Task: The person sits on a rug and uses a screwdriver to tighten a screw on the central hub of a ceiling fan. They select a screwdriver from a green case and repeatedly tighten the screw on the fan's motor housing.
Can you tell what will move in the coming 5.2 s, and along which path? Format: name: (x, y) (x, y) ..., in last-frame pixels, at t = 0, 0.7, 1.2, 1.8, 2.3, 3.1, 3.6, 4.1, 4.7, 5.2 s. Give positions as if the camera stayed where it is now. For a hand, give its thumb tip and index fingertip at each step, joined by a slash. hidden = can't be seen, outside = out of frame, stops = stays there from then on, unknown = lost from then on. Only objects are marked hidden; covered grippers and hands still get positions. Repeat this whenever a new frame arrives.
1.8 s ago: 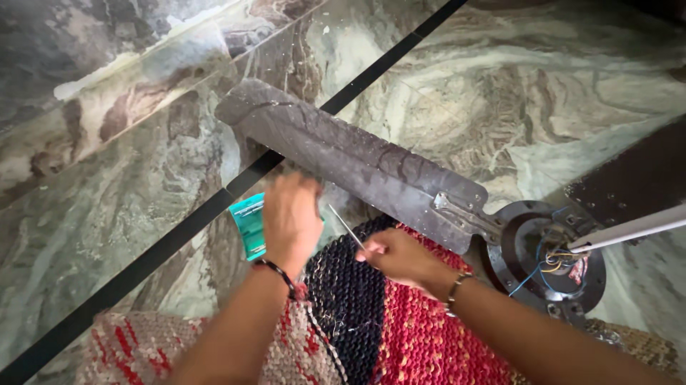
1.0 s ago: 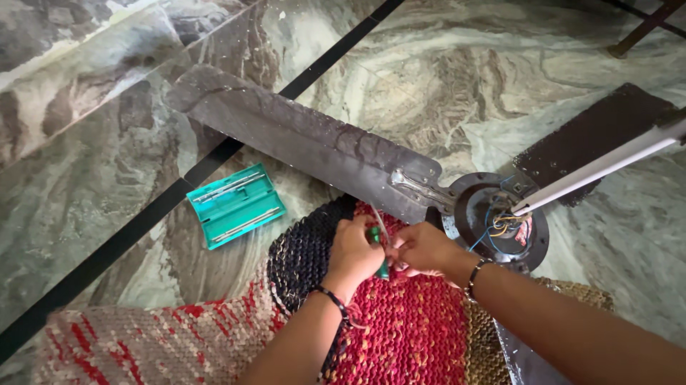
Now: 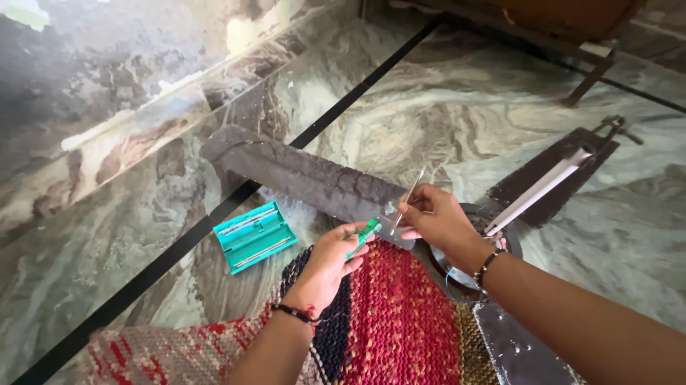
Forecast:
green screwdriver handle: (363, 235) (361, 231) (361, 227) (358, 217) (361, 229) (367, 225) (356, 210) (409, 181) (459, 170) (468, 170)
metal screwdriver bit: (407, 200) (414, 191) (416, 189) (414, 184) (401, 188) (406, 184) (398, 207) (416, 223) (448, 220) (449, 212)
left hand: (358, 240)/(368, 229) (360, 244)/(364, 221) (365, 242)/(368, 218) (366, 228)/(367, 206) (364, 244)/(376, 230) (370, 241)/(379, 229) (367, 212)/(357, 203) (428, 190)/(404, 182) (468, 182)/(454, 173) (447, 175)/(456, 163)
right hand: (400, 206)/(400, 205) (406, 199)/(407, 191) (403, 200)/(405, 192) (395, 193)/(399, 191) (398, 180)/(395, 184) (400, 179)/(399, 183) (407, 202)/(405, 192) (424, 201)/(413, 179) (458, 184)/(462, 156) (455, 178)/(476, 161)

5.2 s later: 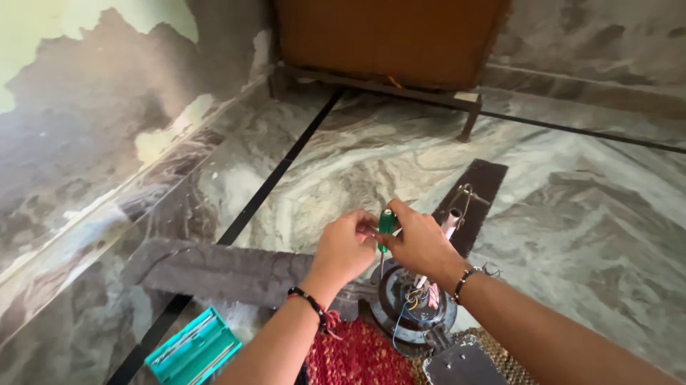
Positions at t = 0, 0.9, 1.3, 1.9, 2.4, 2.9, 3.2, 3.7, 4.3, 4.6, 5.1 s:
green screwdriver handle: (386, 227) (390, 201) (429, 228) (471, 244) (464, 238) (467, 238) (461, 241) (493, 260) (495, 274) stops
metal screwdriver bit: (382, 268) (385, 237) (414, 271) (449, 275) hidden hidden hidden (463, 290) (463, 301) (463, 302) (468, 301)
three-blade ceiling fan: (415, 302) (415, 302) (415, 302) (415, 302) (437, 295) (432, 296) (431, 298) (428, 299) (416, 291) (419, 292) (425, 287)
left hand: (370, 236)/(375, 223) (371, 216)/(380, 205) (399, 235)/(408, 222) (428, 272)/(431, 235) (449, 251)/(454, 238) (453, 253)/(446, 249) (453, 253)/(447, 246) (447, 277)/(434, 247) (419, 273)/(421, 255) (426, 273)/(422, 254) (432, 280)/(423, 249)
right hand: (377, 237)/(390, 217) (378, 210)/(395, 196) (416, 232)/(439, 232) (456, 239)/(480, 235) (453, 243)/(464, 228) (456, 244)/(463, 236) (452, 246)/(458, 236) (479, 262)/(488, 257) (483, 274)/(496, 267) stops

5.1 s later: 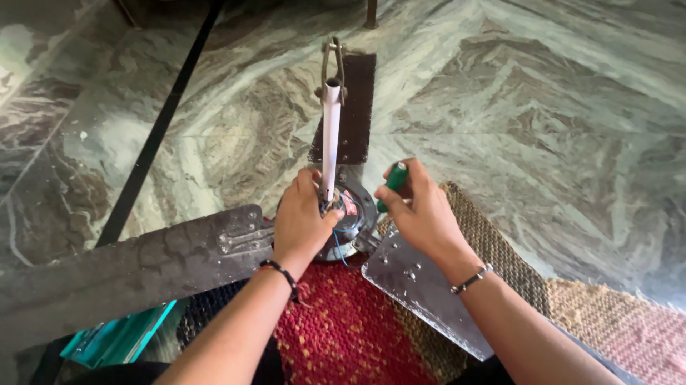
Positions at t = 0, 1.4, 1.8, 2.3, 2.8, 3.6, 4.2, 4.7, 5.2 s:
green screwdriver handle: (392, 185) (387, 177) (395, 160) (394, 156) (384, 166) (383, 159) (373, 164) (371, 165) (379, 168)
metal screwdriver bit: (372, 222) (369, 222) (372, 201) (372, 194) (369, 203) stops
three-blade ceiling fan: (333, 218) (314, 218) (323, 201) (325, 190) (319, 199) (318, 200) (316, 202) stops
left hand: (336, 210)/(318, 179) (333, 197)/(324, 178) (337, 189)/(325, 187) (356, 234)/(359, 203) (361, 229)/(365, 203) (356, 225)/(361, 218) (354, 227)/(362, 211) (362, 247)/(360, 223) (361, 244)/(362, 219)
right hand: (379, 189)/(394, 176) (373, 183)/(389, 168) (384, 164)/(400, 137) (382, 159)/(398, 138) (368, 170)/(388, 147) (368, 163)/(388, 143) (361, 176)/(373, 134) (362, 180)/(370, 153) (363, 175)/(382, 152)

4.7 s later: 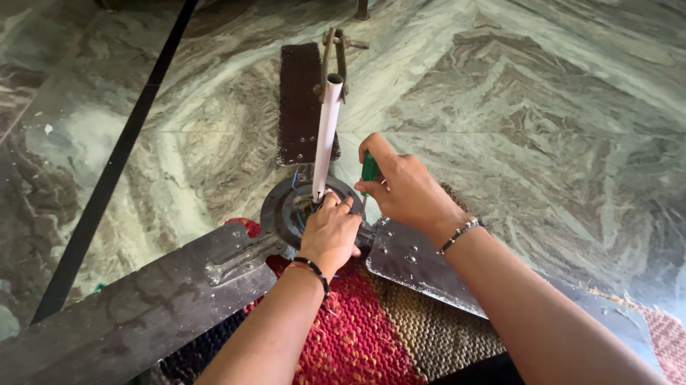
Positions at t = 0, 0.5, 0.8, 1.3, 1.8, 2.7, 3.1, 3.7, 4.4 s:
green screwdriver handle: (370, 169) (378, 173) (388, 177) (364, 172) (372, 170) (390, 169) (369, 168) (371, 170) (377, 169)
metal screwdriver bit: (363, 207) (363, 210) (368, 208) (363, 209) (368, 207) (377, 203) (369, 207) (366, 210) (366, 213)
left hand: (355, 250)/(353, 224) (354, 246)/(355, 220) (352, 249)/(353, 220) (354, 246)/(353, 214) (353, 249)/(355, 206) (356, 250)/(359, 205) (356, 254)/(354, 213) stops
right hand: (359, 186)/(369, 157) (361, 180)/(382, 157) (369, 178)/(396, 158) (356, 179)/(357, 156) (359, 177)/(369, 156) (366, 172)/(395, 159) (360, 182)/(361, 149) (365, 179)/(371, 152) (358, 172)/(383, 163)

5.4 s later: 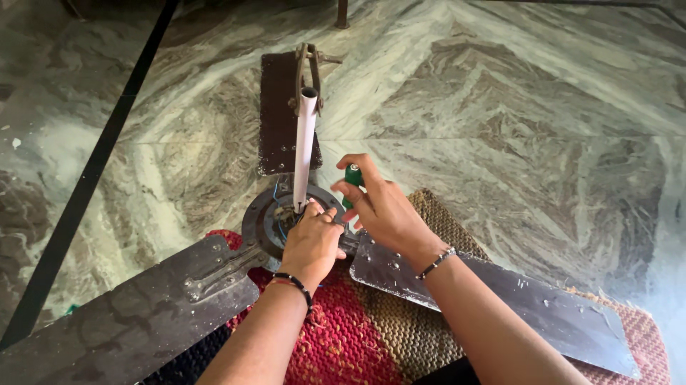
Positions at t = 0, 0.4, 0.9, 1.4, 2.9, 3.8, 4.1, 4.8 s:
green screwdriver handle: (352, 184) (356, 184) (377, 184) (373, 186) (353, 189) (367, 177) (374, 175) (368, 171)
metal screwdriver bit: (346, 226) (350, 223) (355, 220) (354, 225) hidden hidden hidden (351, 209)
left hand: (339, 255)/(338, 233) (338, 252)/(338, 226) (339, 242)/(342, 223) (339, 245)/(342, 224) (340, 229)/(340, 224) (338, 253)/(339, 224) (340, 254)/(340, 222) (331, 211)/(326, 194)
right hand: (342, 188)/(343, 168) (345, 195)/(355, 175) (357, 183)/(380, 174) (350, 183)/(382, 187) (334, 180)/(344, 185) (352, 168)/(353, 189) (357, 169)/(356, 188) (350, 166)/(366, 153)

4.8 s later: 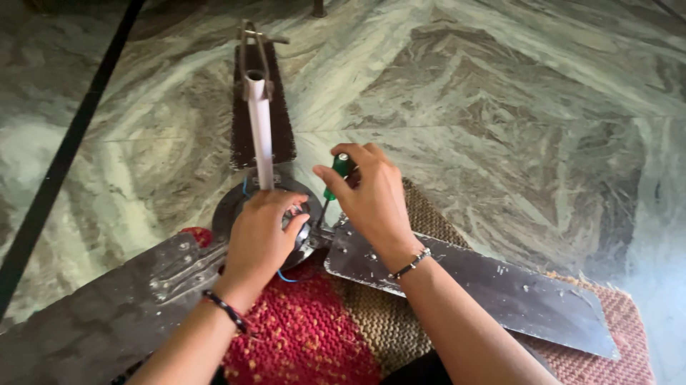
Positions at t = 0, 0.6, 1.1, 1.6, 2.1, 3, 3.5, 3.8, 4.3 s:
green screwdriver handle: (338, 173) (330, 178) (335, 180) (342, 183) (344, 186) (344, 183) (348, 184) (345, 184) (343, 187)
metal screwdriver bit: (323, 215) (322, 225) (324, 225) (328, 226) (334, 224) (332, 222) hidden hidden hidden
three-blade ceiling fan: (268, 222) (272, 231) (273, 230) (275, 235) (275, 227) stops
left hand: (306, 216)/(299, 199) (311, 232)/(272, 185) (311, 232)/(275, 192) (302, 228)/(261, 185) (337, 214)/(337, 189) (337, 210)/(340, 188) (341, 206)/(342, 190) (342, 207)/(338, 195) (336, 209)/(332, 199)
right hand: (317, 169)/(335, 154) (310, 174)/(341, 186) (316, 176)/(340, 187) (325, 182)/(337, 171) (329, 184)/(346, 170) (330, 183)/(344, 171) (337, 185)/(345, 170) (336, 187)/(341, 167) (335, 190)/(343, 162)

